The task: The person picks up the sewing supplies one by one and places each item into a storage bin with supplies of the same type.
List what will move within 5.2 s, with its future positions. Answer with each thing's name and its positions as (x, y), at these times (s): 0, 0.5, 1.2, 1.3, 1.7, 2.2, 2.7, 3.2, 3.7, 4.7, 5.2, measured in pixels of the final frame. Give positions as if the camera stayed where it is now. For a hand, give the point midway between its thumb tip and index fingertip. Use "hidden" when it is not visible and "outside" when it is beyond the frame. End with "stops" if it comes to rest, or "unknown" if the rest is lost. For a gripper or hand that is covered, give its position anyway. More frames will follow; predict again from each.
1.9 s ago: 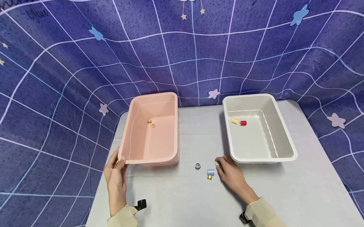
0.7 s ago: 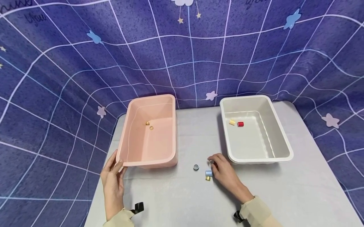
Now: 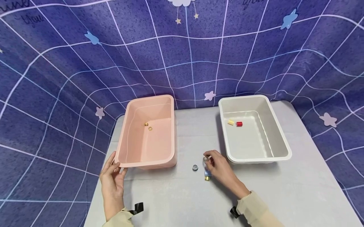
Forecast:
thin metal ring thimble: (205, 158) (198, 152) (189, 139) (187, 138) (179, 131) (164, 127) (150, 123) (146, 115) (140, 112) hidden hidden
right hand: (201, 159) (194, 153) (184, 141) (182, 139) (174, 132) (159, 128) (145, 124) (140, 115) (134, 111) (148, 127) (148, 127)

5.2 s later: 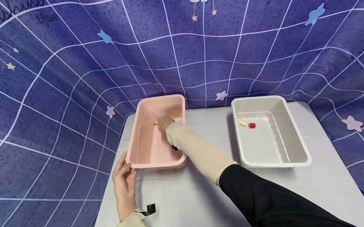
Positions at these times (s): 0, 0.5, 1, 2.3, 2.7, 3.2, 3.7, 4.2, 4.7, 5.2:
right hand: (158, 127) (155, 129) (156, 132) (135, 127) (136, 133) (150, 143) (171, 148) (187, 157) (198, 167) (207, 174)

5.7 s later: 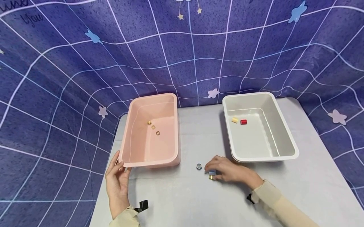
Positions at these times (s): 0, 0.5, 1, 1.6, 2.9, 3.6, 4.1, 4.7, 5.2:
wide gold ring thimble: (211, 177) (211, 177) (211, 177) (207, 177) (198, 158) (185, 146) (174, 136) (159, 126) (144, 114)
right hand: (206, 175) (206, 177) (206, 179) (202, 178) (192, 160) (180, 147) (169, 137) (154, 126) (140, 115)

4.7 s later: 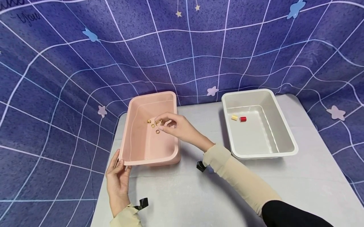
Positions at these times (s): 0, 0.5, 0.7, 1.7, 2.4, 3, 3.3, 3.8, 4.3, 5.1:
wide gold ring thimble: (158, 124) (144, 112) (141, 111) hidden hidden hidden hidden hidden hidden hidden
right hand: (153, 124) (139, 113) (136, 112) (147, 119) (152, 115) (153, 123) (153, 123) (146, 120) (141, 119) (142, 133)

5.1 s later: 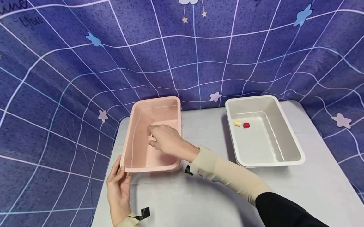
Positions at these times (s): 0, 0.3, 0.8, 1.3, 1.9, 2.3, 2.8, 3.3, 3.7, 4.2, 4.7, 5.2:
left hand: (118, 161) (118, 161) (118, 161) (118, 161) (121, 168) (133, 172) (162, 173) (179, 175) (189, 171) (198, 168) (202, 170) (201, 172)
right hand: (145, 139) (151, 147) (162, 161) (175, 172) (212, 168) (236, 157) (265, 149) (286, 144) (294, 144) (297, 149) (294, 152) (294, 152)

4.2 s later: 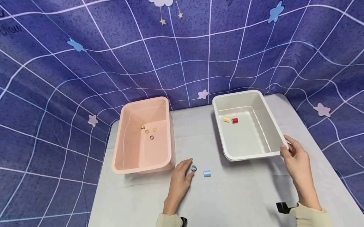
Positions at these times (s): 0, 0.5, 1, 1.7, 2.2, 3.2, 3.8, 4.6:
dark teal thread spool: (194, 168) (193, 168) (193, 168) (195, 163) (199, 155) (223, 126) (245, 108) (253, 112)
left hand: (189, 165) (193, 167) (192, 169) (193, 163) (197, 155) (222, 126) (243, 107) (250, 113)

